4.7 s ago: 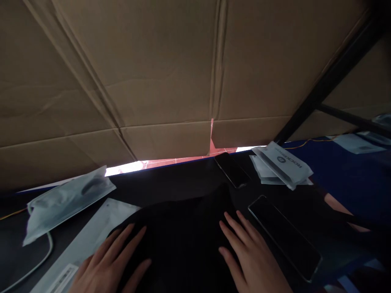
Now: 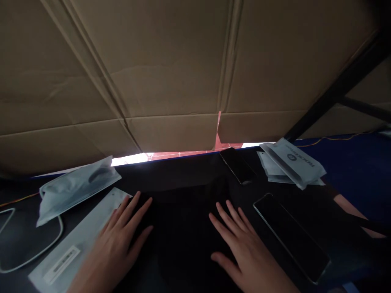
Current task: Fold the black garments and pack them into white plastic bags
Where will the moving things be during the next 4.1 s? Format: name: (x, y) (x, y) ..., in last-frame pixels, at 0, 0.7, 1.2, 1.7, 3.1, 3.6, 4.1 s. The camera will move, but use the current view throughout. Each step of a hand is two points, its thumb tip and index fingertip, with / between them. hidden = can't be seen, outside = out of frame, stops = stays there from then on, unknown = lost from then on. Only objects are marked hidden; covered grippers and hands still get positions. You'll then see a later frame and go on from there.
black garment: (181, 238) (180, 237) (178, 237) (184, 249) (195, 253) (199, 252) (201, 250)

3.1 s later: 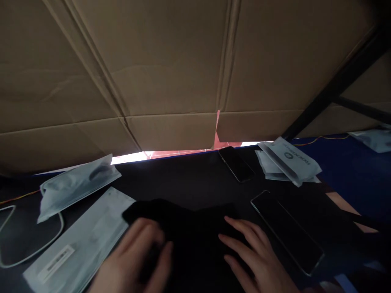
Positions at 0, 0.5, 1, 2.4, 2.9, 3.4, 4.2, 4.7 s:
black garment: (192, 248) (196, 246) (198, 244) (203, 239) (206, 227) (204, 233) (205, 233) (200, 236)
frosted white plastic zip bag: (81, 244) (81, 244) (81, 244) hidden (154, 241) (161, 241) (152, 243) (154, 242)
right hand: (229, 251)/(217, 237) (229, 243)/(216, 230) (240, 240)/(229, 223) (234, 248)/(222, 229) (183, 250)/(179, 258) (202, 234)/(186, 227) (217, 254)/(203, 228) (177, 271)/(173, 257)

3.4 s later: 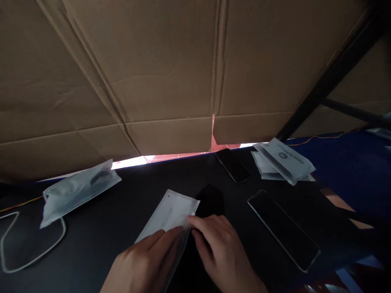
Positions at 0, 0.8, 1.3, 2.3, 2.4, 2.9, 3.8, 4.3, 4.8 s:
black garment: (202, 232) (203, 231) (199, 236) (197, 234) (200, 236) (198, 235) (197, 236) (197, 236) (190, 246)
frosted white plastic zip bag: (160, 238) (152, 242) (154, 239) (162, 236) (164, 236) (162, 230) (158, 236) (157, 234) (163, 250)
left hand: (174, 244)/(184, 238) (171, 227)/(182, 221) (175, 224)/(179, 223) (187, 280)/(185, 222) (187, 281)/(185, 224) (166, 249)/(176, 226) (162, 256)/(180, 225) (177, 267)/(182, 225) (176, 252)/(179, 217)
right hand: (200, 232)/(185, 226) (215, 252)/(201, 227) (177, 270)/(173, 256) (167, 258)/(163, 253) (169, 252)/(164, 244) (176, 280)/(165, 250) (167, 280)/(161, 253) (158, 263)/(150, 248) (188, 273)/(185, 245)

